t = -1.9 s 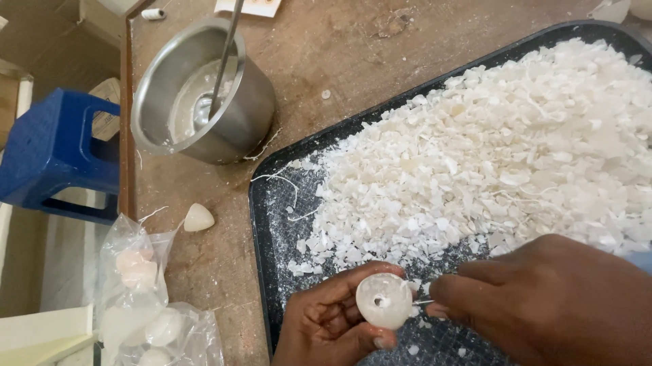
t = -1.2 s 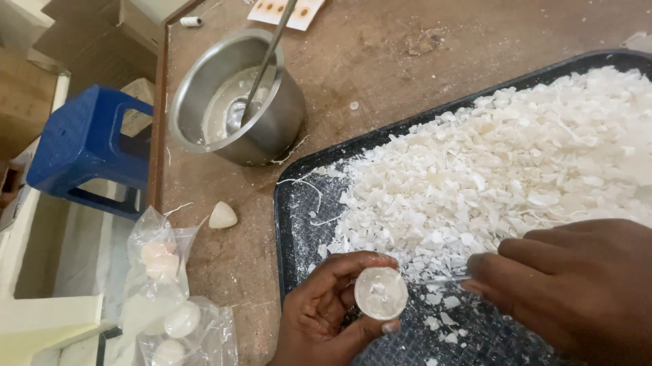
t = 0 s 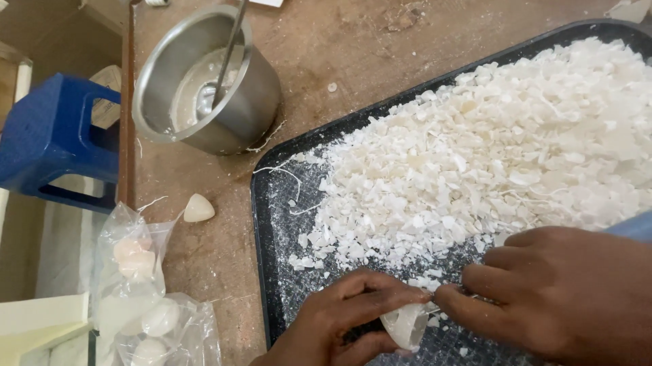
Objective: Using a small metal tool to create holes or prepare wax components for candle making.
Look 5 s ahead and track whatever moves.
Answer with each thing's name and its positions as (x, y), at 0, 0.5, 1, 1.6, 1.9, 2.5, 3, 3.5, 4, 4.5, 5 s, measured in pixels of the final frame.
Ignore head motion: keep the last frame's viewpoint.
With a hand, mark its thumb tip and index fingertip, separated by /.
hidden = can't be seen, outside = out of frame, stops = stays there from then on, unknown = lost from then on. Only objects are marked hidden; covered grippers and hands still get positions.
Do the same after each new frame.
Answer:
cone-shaped white wax piece: (405, 323) (382, 292) (367, 268) (362, 278) (329, 238) (348, 259) (361, 283) (370, 275) (380, 296) (387, 298) (389, 297)
metal knife with blue handle: (433, 307) (440, 296) (429, 273) (428, 270) (421, 254) (434, 257) (425, 267) (432, 282) (447, 274) (459, 295) (456, 299)
left hand: (397, 348)/(424, 297) (379, 320)/(386, 265) (351, 273)/(371, 234) (366, 287)/(356, 249) (316, 250)/(317, 218) (323, 268)/(348, 230) (380, 316)/(370, 254) (365, 294)/(371, 249) (393, 324)/(379, 277) (383, 326)/(378, 287) (387, 321)/(379, 281)
right hand: (494, 354)/(449, 296) (511, 337)/(466, 281) (490, 342)/(463, 263) (488, 308)/(456, 257) (492, 304)/(443, 250) (489, 296)/(442, 242) (485, 306)/(436, 245) (496, 329)/(446, 267) (510, 298)/(472, 259) (516, 334)/(487, 285) (519, 355)/(482, 286)

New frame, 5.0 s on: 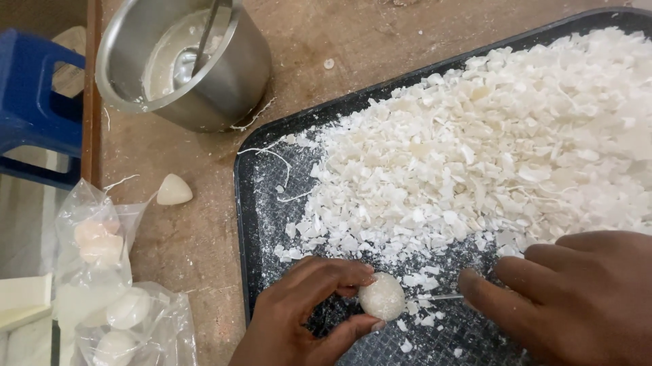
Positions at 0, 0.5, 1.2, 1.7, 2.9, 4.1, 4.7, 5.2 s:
cone-shaped white wax piece: (382, 296) (383, 296) (383, 295) (382, 296) (360, 305) (369, 285) (372, 280) (387, 287)
metal knife with blue handle: (446, 297) (447, 297) (440, 301) (430, 297) (424, 316) (415, 305) (428, 283) (434, 287)
left hand: (379, 322)/(371, 278) (377, 322)/(374, 281) (375, 317)/(370, 284) (378, 319)/(369, 290) (373, 323)/(364, 268) (376, 307)/(358, 276) (387, 306)/(356, 262) (404, 314)/(385, 272)
right hand: (509, 356)/(473, 285) (514, 351)/(473, 284) (500, 357)/(472, 291) (459, 305)/(489, 329) (457, 320)/(469, 342) (448, 306)/(472, 338) (486, 335)/(470, 279) (484, 329)/(474, 275)

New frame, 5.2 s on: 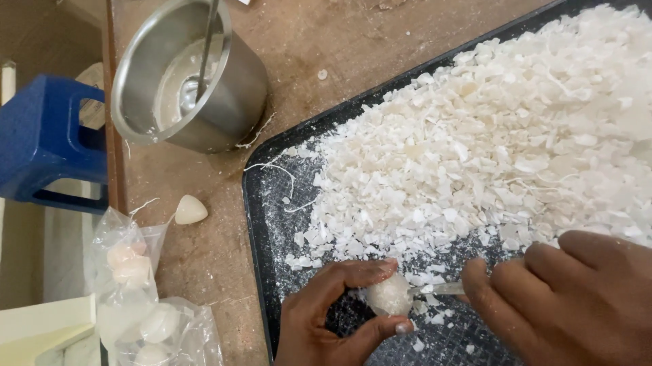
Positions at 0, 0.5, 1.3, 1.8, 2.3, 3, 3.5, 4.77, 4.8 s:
cone-shaped white wax piece: (389, 295) (396, 294) (386, 302) (376, 316) (381, 287) (387, 308) (384, 297) (379, 308) (379, 308)
metal knife with blue handle: (445, 289) (440, 297) (433, 291) (432, 323) (430, 280) (433, 312) (438, 294) (430, 286) (429, 284)
left hand: (407, 322)/(387, 280) (417, 320)/(392, 292) (388, 318)/(386, 274) (390, 346)/(377, 281) (362, 292)/(377, 258) (390, 329)/(391, 280) (382, 311)/(384, 271) (366, 303)/(390, 279) (372, 309)/(391, 279)
right hand: (498, 330)/(486, 275) (475, 339)/(493, 316) (499, 352)/(460, 283) (461, 327)/(470, 340) (499, 337)/(455, 268) (465, 317)/(481, 332) (501, 340)/(462, 286) (497, 326)/(455, 268) (497, 327)/(454, 267)

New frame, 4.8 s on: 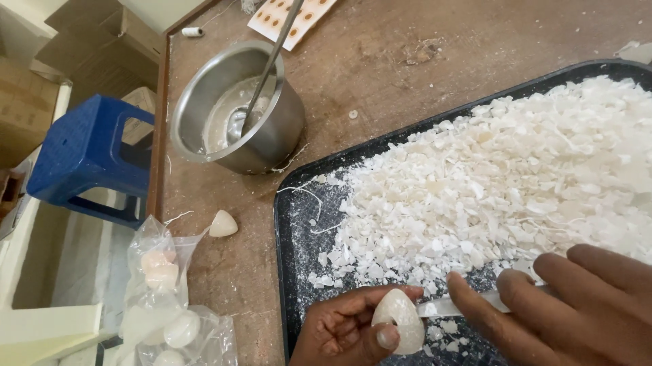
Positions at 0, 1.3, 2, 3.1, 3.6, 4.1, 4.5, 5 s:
cone-shaped white wax piece: (398, 321) (400, 307) (374, 288) (413, 313) (401, 300) (410, 312) (414, 317) (414, 327)
metal knife with blue handle: (442, 307) (441, 314) (444, 304) (451, 321) (442, 301) (443, 306) (445, 322) (448, 325)
left hand: (395, 319)/(408, 298) (412, 333)/(401, 275) (360, 285)/(384, 261) (425, 340)/(416, 282) (383, 300)/(396, 264) (416, 321)/(421, 290) (423, 337)/(421, 289) (423, 346)/(422, 294)
right hand: (508, 352)/(466, 292) (478, 336)/(464, 314) (495, 338)/(476, 296) (477, 334)/(485, 356) (500, 356)/(463, 279) (499, 359)/(470, 293) outside/(460, 307) (473, 328)/outside

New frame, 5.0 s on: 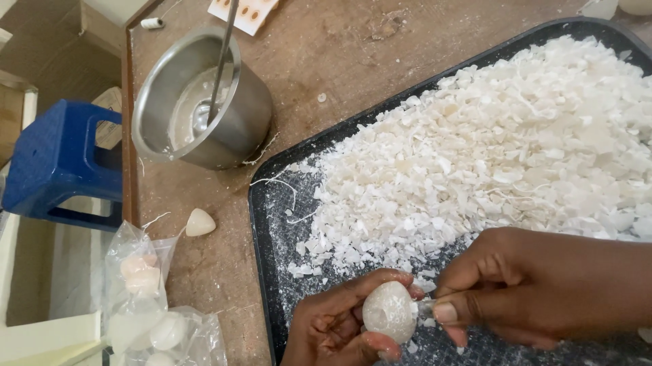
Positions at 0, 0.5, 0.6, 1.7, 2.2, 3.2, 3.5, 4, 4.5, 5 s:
cone-shaped white wax piece: (390, 312) (387, 280) (384, 283) (390, 321) (384, 307) (353, 301) (350, 280) (369, 289) (392, 301) (344, 291)
metal knife with blue handle: (425, 307) (420, 286) (418, 288) (426, 314) (422, 296) (421, 293) (429, 235) (416, 282) (418, 291) (452, 292)
left hand: (397, 331)/(399, 279) (387, 300)/(377, 247) (392, 303)/(383, 254) (396, 340)/(402, 285) (389, 318)/(406, 274) (367, 303)/(356, 277) (354, 310)/(342, 259) (367, 314)/(376, 254) (395, 318)/(400, 266) (346, 312)/(349, 259)
right hand: (448, 309)/(474, 348) (473, 359)/(446, 273) (474, 356)/(441, 271) (439, 319)/(484, 357) (472, 331)/(435, 275) (455, 289)/(471, 308) (497, 267)/(447, 218) (494, 351)/(443, 270) (484, 347)/(438, 288) (507, 333)/(467, 282)

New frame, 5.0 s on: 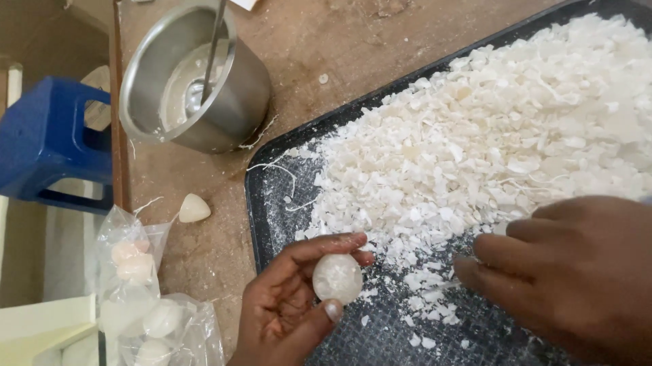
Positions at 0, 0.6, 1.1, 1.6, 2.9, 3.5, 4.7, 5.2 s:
cone-shaped white wax piece: (337, 279) (323, 275) (340, 283) (377, 310) (371, 298) (379, 298) (398, 320) (365, 276)
metal knife with blue handle: (448, 280) (432, 308) (421, 278) (432, 284) (426, 288) (423, 291) (435, 309) (449, 284)
left hand: (339, 301)/(342, 245) (307, 290)/(330, 236) (330, 295)/(345, 245) (381, 344)/(388, 274) (400, 338)/(379, 265) (417, 332)/(380, 266) (430, 342)/(406, 282) (373, 301)/(360, 245)
right hand: (503, 321)/(463, 269) (489, 348)/(464, 295) (497, 327)/(450, 263) (493, 340)/(456, 269) (503, 345)/(464, 274) (487, 342)/(459, 280) (508, 342)/(451, 289) (520, 299)/(479, 262)

